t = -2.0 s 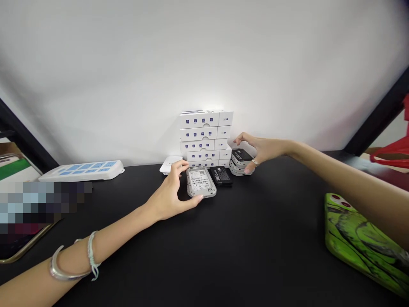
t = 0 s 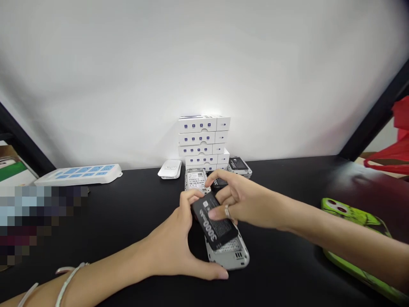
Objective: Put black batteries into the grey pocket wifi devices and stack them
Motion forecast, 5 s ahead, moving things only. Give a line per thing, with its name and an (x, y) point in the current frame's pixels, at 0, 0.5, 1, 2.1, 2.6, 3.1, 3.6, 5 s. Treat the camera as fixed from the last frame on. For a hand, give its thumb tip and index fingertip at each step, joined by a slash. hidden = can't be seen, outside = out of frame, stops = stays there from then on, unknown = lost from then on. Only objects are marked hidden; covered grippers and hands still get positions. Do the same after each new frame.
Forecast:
grey pocket wifi device: (226, 238) (223, 232) (228, 251) (196, 180) (197, 179) (197, 179) (197, 179) hidden
grey pocket wifi device: (240, 166) (240, 166) (240, 166) (242, 157) (220, 246) (220, 244) (222, 240) (199, 180)
black 3000mAh battery: (214, 221) (221, 179) (218, 177) (216, 178) (216, 178) (216, 178) (216, 178) hidden
black 3000mAh battery: (238, 163) hidden hidden (243, 154) (219, 240) (220, 237) (218, 217) (220, 176)
left hand: (224, 280)/(206, 201) (224, 275)/(205, 199) (219, 297)/(213, 210) (197, 201)/(195, 180) (231, 292)/(211, 207) (225, 295)/(212, 207) (222, 277)/(204, 202) (196, 192)/(196, 175)
right hand: (212, 215)/(209, 189) (221, 190)/(217, 174) (223, 177)/(220, 173) (239, 176)/(237, 147) (243, 296)/(210, 226) (241, 278)/(221, 219) (228, 216)/(221, 190) (241, 184)/(240, 171)

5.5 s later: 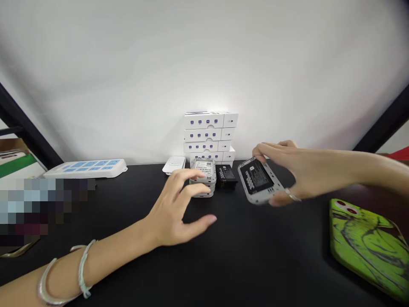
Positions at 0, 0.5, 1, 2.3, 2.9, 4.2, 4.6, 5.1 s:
grey pocket wifi device: (260, 180) (232, 246) (231, 243) (234, 245) (204, 173) (203, 168) stops
black 3000mAh battery: (257, 177) (231, 239) (231, 237) (228, 173) stops
left hand: (212, 216)/(209, 188) (239, 306)/(223, 202) (236, 296)/(222, 204) (233, 298)/(225, 211) (207, 185)/(199, 151) unknown
right hand: (268, 199)/(264, 172) (258, 293)/(234, 228) outside/(229, 222) (230, 181)/(228, 173) (252, 157)/(268, 160) (239, 163)/(239, 160) (232, 157)/(234, 154) (213, 163)/(214, 158)

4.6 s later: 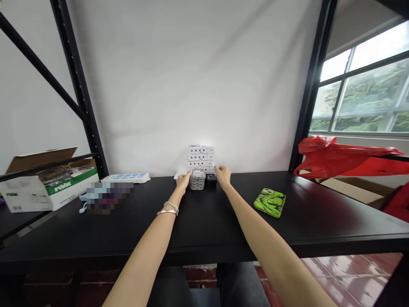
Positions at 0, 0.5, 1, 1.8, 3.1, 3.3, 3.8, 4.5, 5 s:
grey pocket wifi device: (198, 173) (198, 173) (199, 179) (207, 191) (205, 207) stops
black 3000mAh battery: (211, 177) (211, 177) (211, 177) (211, 177) (211, 177) (211, 177) (209, 185) (204, 203) (206, 205)
left hand: (191, 172)/(189, 172) (192, 172)/(190, 169) (198, 175)/(197, 168) (210, 202)/(211, 175) (205, 216)/(207, 189) (204, 207)/(206, 189) (203, 204)/(205, 191) (203, 201)/(202, 181) (207, 202)/(207, 187)
right hand: (213, 167)/(215, 167) (202, 169)/(204, 168) (204, 173)/(205, 170) (285, 192)/(261, 184) unknown

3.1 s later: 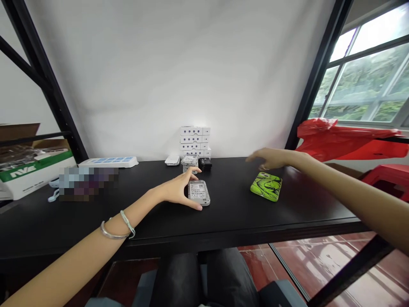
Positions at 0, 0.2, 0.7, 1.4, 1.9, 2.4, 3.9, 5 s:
grey pocket wifi device: (189, 160) (189, 160) (189, 160) (189, 160) (189, 160) (189, 160) (201, 192) (233, 181)
grey pocket wifi device: (199, 193) (199, 193) (200, 194) (200, 193) (200, 192) (226, 168) hidden (217, 161)
black 3000mAh battery: hidden hidden (205, 163) (205, 163) (205, 163) (205, 163) (209, 165) (227, 178)
black 3000mAh battery: (204, 161) (204, 161) (203, 170) (199, 189) (201, 191) (225, 166) hidden (217, 159)
left hand: (199, 203)/(201, 173) (198, 193)/(200, 174) (197, 190)/(199, 176) (197, 187)/(195, 165) (201, 188)/(202, 172) (202, 186)/(203, 176) (194, 183)/(195, 175) unknown

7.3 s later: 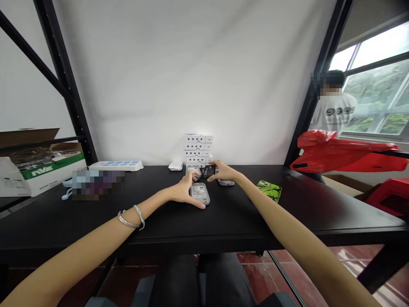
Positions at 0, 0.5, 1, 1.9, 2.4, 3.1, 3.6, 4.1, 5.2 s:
grey pocket wifi device: (200, 194) (201, 192) (201, 191) (222, 172) (223, 177) (223, 177) (223, 177) (223, 177) hidden
grey pocket wifi device: (193, 171) (193, 171) (193, 171) (193, 172) (192, 173) (197, 192) (197, 192) (197, 194) (224, 172)
black 3000mAh battery: (208, 171) (200, 188) (200, 189) (222, 170) (222, 175) (222, 175) (222, 175) (222, 175) hidden
black 3000mAh battery: hidden hidden (206, 171) (206, 171) (206, 171) (208, 173) (197, 185) (196, 191) (222, 170)
left hand: (199, 188)/(200, 179) (199, 184)/(199, 174) (199, 185)/(199, 175) (196, 178)/(197, 173) (193, 173)/(192, 167) (195, 185)/(197, 178) (197, 185)/(196, 175) (197, 184)/(197, 174) (195, 173)/(195, 169)
right hand: (207, 175)/(206, 167) (200, 200)/(194, 189) (205, 208)/(189, 183) (221, 173)/(219, 170) (219, 169)/(219, 165) (207, 179)/(205, 175) (200, 194)/(195, 177) (207, 213)/(194, 187) (215, 175)/(214, 169)

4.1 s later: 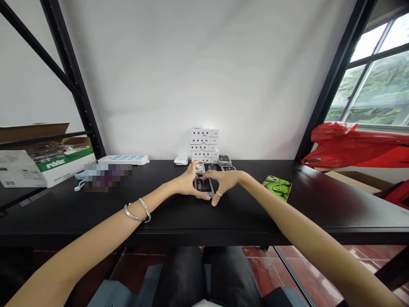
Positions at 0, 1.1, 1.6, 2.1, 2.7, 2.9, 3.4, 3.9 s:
grey pocket wifi device: (204, 187) (233, 166) (232, 170) stops
grey pocket wifi device: (199, 168) (198, 168) (196, 184) (196, 185) (197, 183) (200, 182) (200, 180) (196, 194)
black 3000mAh battery: (203, 184) (229, 164) hidden hidden hidden hidden (231, 167) (231, 167)
black 3000mAh battery: (212, 168) (212, 168) (212, 167) (211, 166) (211, 164) (201, 173) (200, 179) (194, 190)
left hand: (203, 178)/(203, 168) (201, 168)/(201, 163) (195, 183)/(198, 176) (195, 183)/(197, 176) (197, 181)/(199, 173) (199, 180)/(200, 170) (199, 174)/(198, 167) (195, 168)/(194, 164)
right hand: (213, 206)/(200, 181) (221, 169)/(220, 163) (211, 167)/(211, 163) unknown

